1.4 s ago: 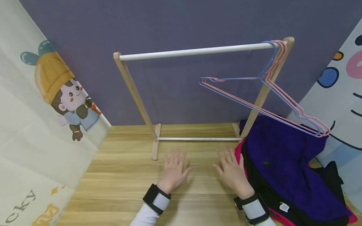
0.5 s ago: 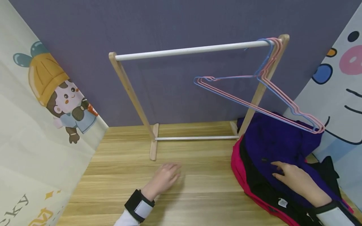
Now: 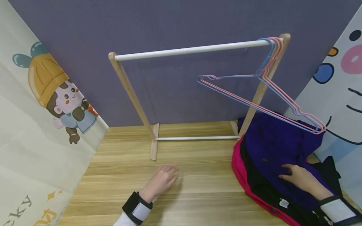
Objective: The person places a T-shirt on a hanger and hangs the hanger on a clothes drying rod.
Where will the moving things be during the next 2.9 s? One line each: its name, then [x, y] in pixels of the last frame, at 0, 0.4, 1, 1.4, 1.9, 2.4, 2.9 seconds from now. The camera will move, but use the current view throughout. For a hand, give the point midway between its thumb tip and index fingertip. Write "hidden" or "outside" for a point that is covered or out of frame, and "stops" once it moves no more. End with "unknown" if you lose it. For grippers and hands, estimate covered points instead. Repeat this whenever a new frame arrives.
purple T-shirt: [283, 154] [283, 154] [282, 149] [281, 145] [279, 140] [274, 164] [261, 159]
left hand: [180, 174] [180, 176] [181, 178] [182, 178] [186, 175] [199, 168] [211, 151]
right hand: [285, 174] [282, 177] [279, 169] [276, 164] [263, 159] [248, 147] [239, 130]

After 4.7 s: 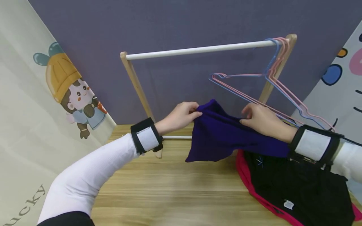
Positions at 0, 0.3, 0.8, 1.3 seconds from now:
purple T-shirt: [229, 135] [224, 129] [213, 129] [205, 128]
left hand: [203, 114] [198, 111] [176, 106] [159, 107]
right hand: [243, 117] [246, 121] [238, 123] [235, 115]

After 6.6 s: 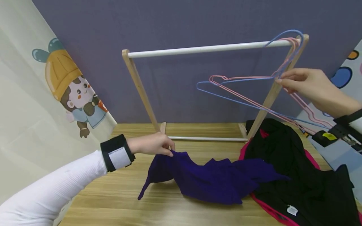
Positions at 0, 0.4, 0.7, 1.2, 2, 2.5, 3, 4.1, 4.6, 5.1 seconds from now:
blue wire hanger: [273, 93] [274, 128] [271, 145] [269, 142] [251, 150] [244, 150] [237, 150] [236, 158] [227, 157] [219, 153]
left hand: [175, 157] [173, 157] [174, 157] [173, 158] [180, 158] [185, 157] [188, 159] [190, 160] [195, 158] [201, 153]
right hand: [282, 79] [282, 116] [278, 135] [280, 131] [254, 137] [246, 137] [237, 138] [237, 152] [228, 151] [219, 149]

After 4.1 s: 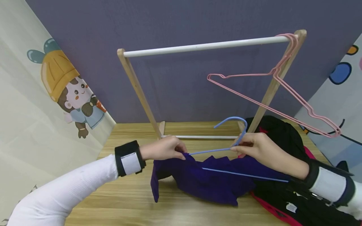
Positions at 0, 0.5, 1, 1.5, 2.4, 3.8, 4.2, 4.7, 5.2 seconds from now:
purple T-shirt: [210, 179] [209, 178] [206, 175] [205, 173] [201, 168] [197, 169] [199, 170] [201, 166] [208, 165]
blue wire hanger: [234, 157] [225, 155] [217, 152] [211, 149] [207, 139] [192, 139] [187, 141] [181, 143] [191, 145]
left hand: [188, 160] [193, 157] [199, 152] [202, 150] [200, 142] [186, 144] [181, 149] [176, 152] [183, 150]
right hand: [235, 151] [226, 150] [217, 148] [213, 148] [223, 149] [241, 179] [256, 168] [267, 161] [254, 150]

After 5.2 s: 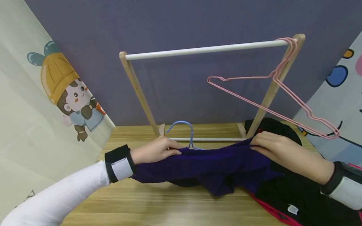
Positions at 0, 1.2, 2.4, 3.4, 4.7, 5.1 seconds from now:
purple T-shirt: [210, 167] [210, 172] [214, 169] [198, 161] [155, 156] [155, 159]
blue wire hanger: [192, 147] [197, 140] [204, 138] [181, 120] [135, 65] [136, 71]
left hand: [184, 152] [188, 144] [174, 138] [164, 104] [137, 133] [134, 147]
right hand: [255, 151] [240, 152] [246, 163] [213, 176] [146, 120] [145, 125]

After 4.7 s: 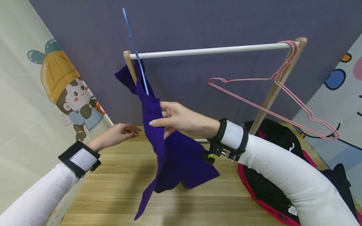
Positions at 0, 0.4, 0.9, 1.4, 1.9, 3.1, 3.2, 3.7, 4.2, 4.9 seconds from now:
purple T-shirt: [170, 154] [165, 158] [168, 165] [168, 169] [178, 147] stops
blue wire hanger: [140, 64] [140, 70] [143, 86] stops
black T-shirt: [283, 144] [283, 144] [283, 144] [283, 144] [283, 144] [283, 144] [283, 144] [317, 177] [315, 188] [308, 187]
left hand: [138, 133] [135, 147] [138, 151] [137, 140] [146, 133] [277, 154] [278, 157] [263, 170] [256, 166] [252, 149]
right hand: [150, 120] [148, 125] [149, 137] [153, 141] [196, 168] [270, 195] [270, 195] [270, 187] [269, 169] [265, 166]

